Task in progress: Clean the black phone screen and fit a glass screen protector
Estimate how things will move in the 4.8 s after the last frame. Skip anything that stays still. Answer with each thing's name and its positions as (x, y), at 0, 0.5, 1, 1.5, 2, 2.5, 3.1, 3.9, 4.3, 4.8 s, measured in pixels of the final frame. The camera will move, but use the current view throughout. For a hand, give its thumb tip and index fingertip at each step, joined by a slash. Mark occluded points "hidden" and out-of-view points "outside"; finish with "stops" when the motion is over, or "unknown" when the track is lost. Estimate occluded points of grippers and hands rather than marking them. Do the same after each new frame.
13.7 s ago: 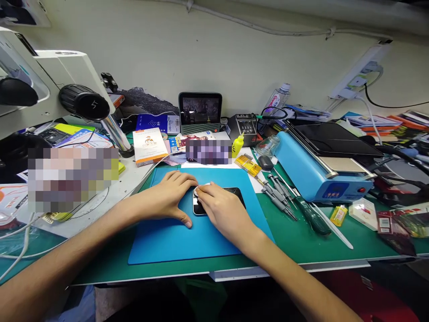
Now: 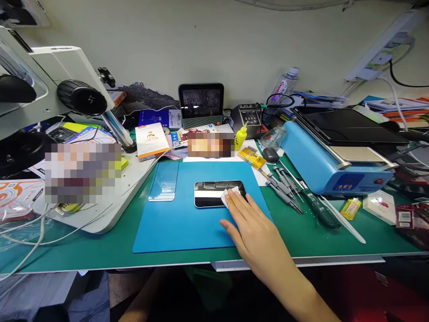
small white cleaning wipe: (229, 195) (237, 189) (239, 192) (250, 199) (286, 170) stops
clear glass screen protector: (164, 180) (164, 180) (164, 180) (164, 180) (166, 180) (207, 217) (236, 237) (241, 233) (242, 233) (253, 260)
right hand: (221, 218)/(222, 193) (232, 213)/(232, 189) (239, 213)/(234, 190) (263, 202)/(252, 195) (292, 172)/(294, 153) (276, 182)/(249, 182) (263, 256)/(249, 185) (271, 251)/(255, 186) (272, 250)/(254, 187) (302, 289)/(260, 200)

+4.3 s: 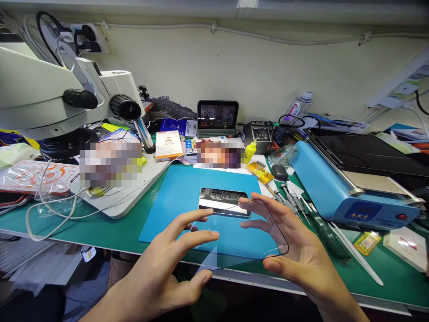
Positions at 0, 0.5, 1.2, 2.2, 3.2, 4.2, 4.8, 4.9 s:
clear glass screen protector: (238, 236) (244, 262) (231, 223) (226, 198) stops
left hand: (203, 267)/(217, 237) (195, 223)/(232, 266) (204, 244)/(225, 213) (208, 211)/(208, 182) (208, 212)/(208, 187) (204, 210)/(205, 189) stops
right hand: (263, 255)/(254, 197) (284, 291)/(257, 208) (269, 239)/(259, 185) (243, 209)/(244, 178) (241, 211)/(240, 181) (240, 213)/(238, 182) (241, 214)/(238, 185) (240, 215)/(238, 187)

